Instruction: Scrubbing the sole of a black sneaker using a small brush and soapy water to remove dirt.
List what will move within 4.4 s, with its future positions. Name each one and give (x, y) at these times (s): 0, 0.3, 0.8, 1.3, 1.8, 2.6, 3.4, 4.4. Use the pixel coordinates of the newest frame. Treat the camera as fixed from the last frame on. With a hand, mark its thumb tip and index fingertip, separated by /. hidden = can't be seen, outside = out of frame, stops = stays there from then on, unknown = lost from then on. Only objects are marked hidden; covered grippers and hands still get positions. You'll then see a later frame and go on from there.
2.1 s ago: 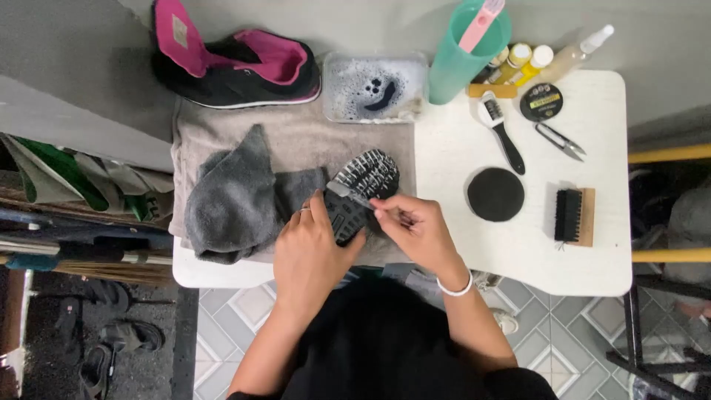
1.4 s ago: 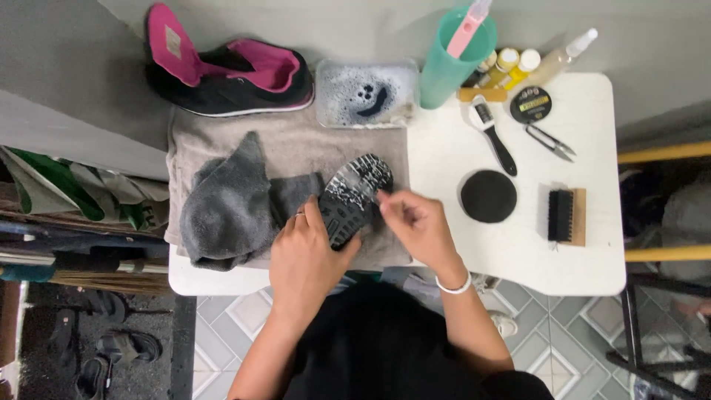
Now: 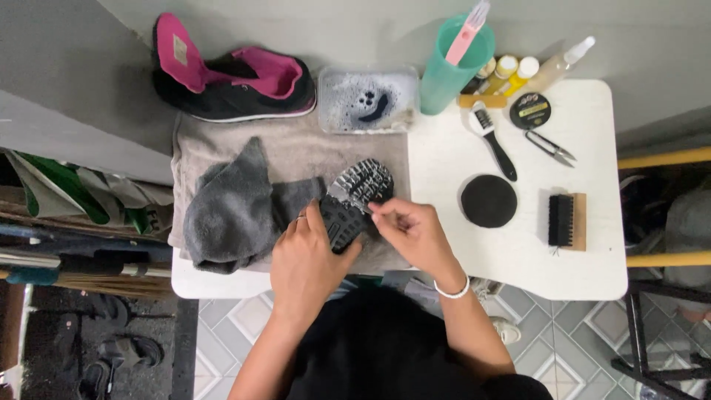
small toothbrush: (370, 210) (391, 190) (389, 192) (390, 194) (382, 191) (375, 197) (373, 202) (381, 194)
right hand: (372, 217)/(372, 219) (389, 198)/(386, 199) (390, 199)/(389, 198) (389, 199)/(391, 199) (386, 203)/(382, 202) (381, 205)/(378, 208) (382, 214)/(377, 215) (390, 206)/(386, 206)

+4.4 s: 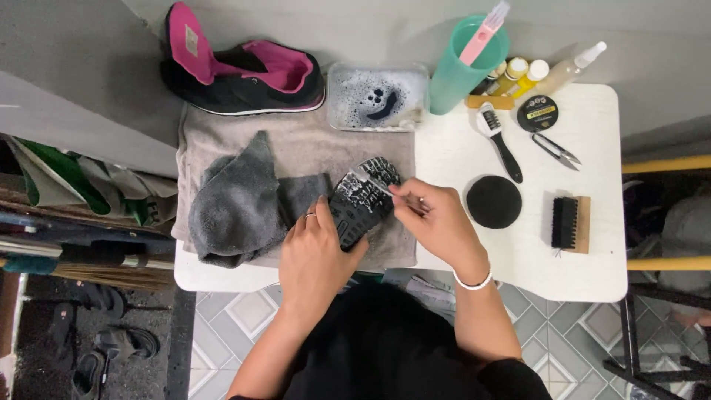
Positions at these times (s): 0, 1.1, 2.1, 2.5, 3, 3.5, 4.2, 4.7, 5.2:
small toothbrush: (391, 193) (406, 196) (411, 190) (420, 190) (423, 157) (425, 161) (445, 167) (418, 130) (408, 191)
right hand: (400, 206)/(396, 205) (413, 209)/(410, 204) (415, 198)/(410, 193) (428, 199)/(422, 194) (423, 161)/(420, 156) (427, 169)/(425, 164) (445, 175)/(444, 168) (415, 134)/(412, 132) (412, 199)/(407, 190)

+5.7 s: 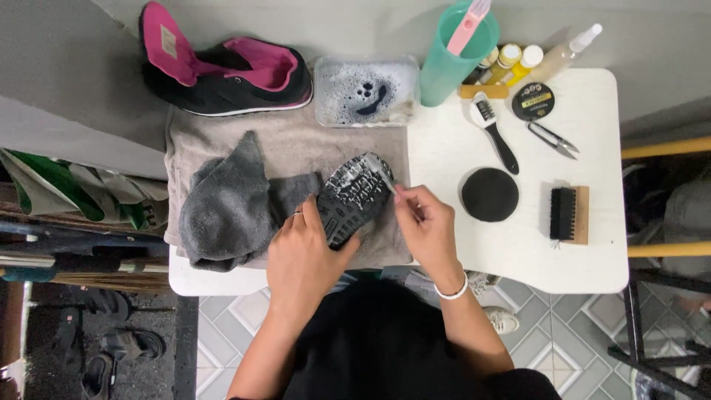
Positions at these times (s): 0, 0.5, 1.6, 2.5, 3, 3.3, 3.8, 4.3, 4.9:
small toothbrush: (397, 192) (382, 197) (373, 203) (385, 197) (397, 190) (394, 193) (410, 186) (397, 201) (385, 225)
right hand: (399, 200)/(391, 201) (382, 205)/(379, 214) (375, 214)/(371, 223) (384, 203)/(381, 208) (396, 194)/(393, 197) (393, 197)/(392, 200) (413, 193)/(409, 193) (400, 211)/(398, 215) (389, 232)/(387, 236)

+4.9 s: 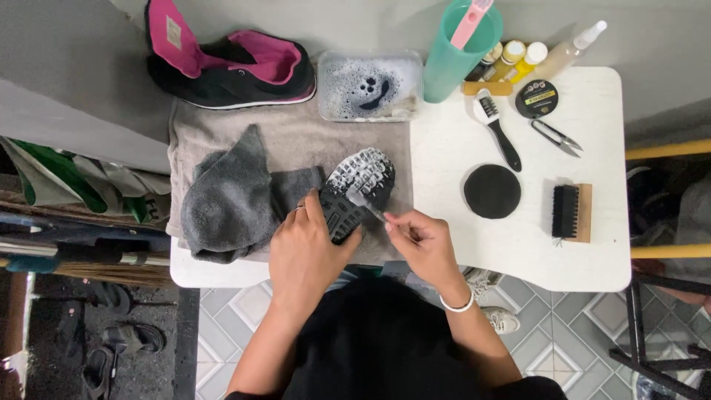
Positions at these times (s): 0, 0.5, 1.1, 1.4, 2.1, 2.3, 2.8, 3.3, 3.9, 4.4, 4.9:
small toothbrush: (384, 219) (393, 204) (399, 209) (393, 205) (410, 187) (410, 184) (403, 211) (392, 226) (407, 210) (407, 205) (409, 183)
left hand: (360, 233)/(311, 196) (360, 234)/(310, 197) (358, 234)/(310, 197) (360, 233)/(310, 197) (357, 232)/(309, 197) (357, 233)/(309, 196) (346, 229)/(303, 194) stops
right hand: (389, 226)/(387, 230) (399, 210)/(392, 218) (402, 217)/(395, 224) (395, 213)/(393, 218) (411, 191)/(407, 191) (413, 189)/(409, 189) (407, 220)/(403, 226) (395, 235)/(392, 243) (410, 222)/(409, 226) (412, 214)/(411, 215) (414, 191)/(408, 191)

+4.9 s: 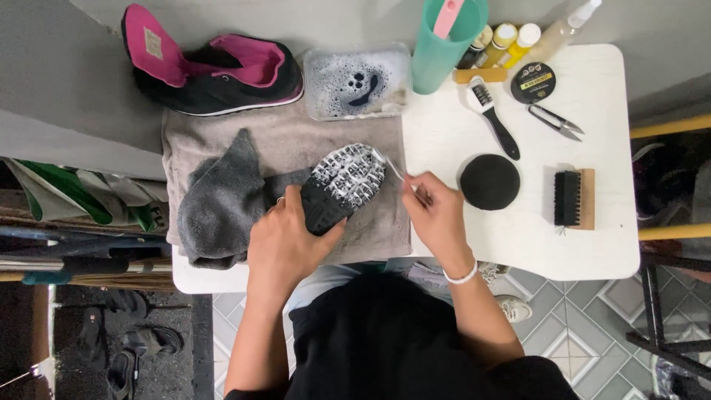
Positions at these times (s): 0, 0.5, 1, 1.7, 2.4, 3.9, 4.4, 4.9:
small toothbrush: (403, 180) (400, 175) (399, 195) (398, 175) (378, 178) (354, 202) (376, 179) (379, 188)
right hand: (408, 188)/(403, 188) (403, 184)/(396, 188) (402, 206)/(396, 211) (400, 186)/(394, 190) (378, 190)/(377, 192) (357, 209)/(356, 212) (377, 189)/(374, 193) (381, 198)/(379, 201)

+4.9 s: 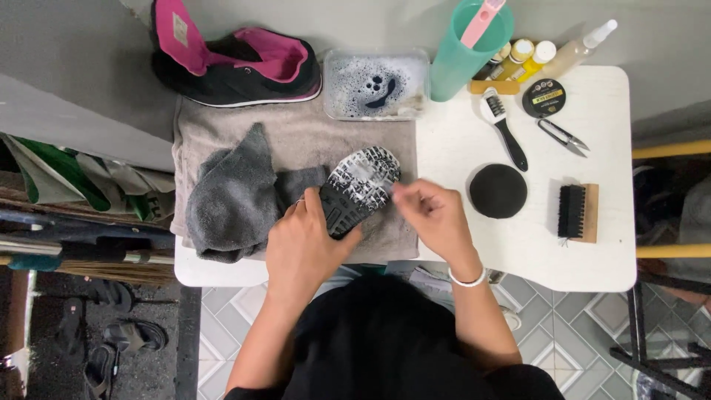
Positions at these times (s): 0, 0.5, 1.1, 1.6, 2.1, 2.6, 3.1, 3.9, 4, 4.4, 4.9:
small toothbrush: (394, 189) (404, 189) (410, 177) (406, 179) (410, 175) (410, 173) (418, 191) (407, 224) (407, 222) (405, 224) (422, 205)
right hand: (396, 199)/(394, 202) (405, 196)/(406, 198) (412, 184)/(409, 184) (403, 184)/(402, 184) (409, 179)/(408, 180) (410, 176)/(411, 176) (420, 200)/(417, 197) (408, 233)/(409, 236) (409, 232)/(409, 235) (404, 231)/(407, 234) (424, 215)/(423, 217)

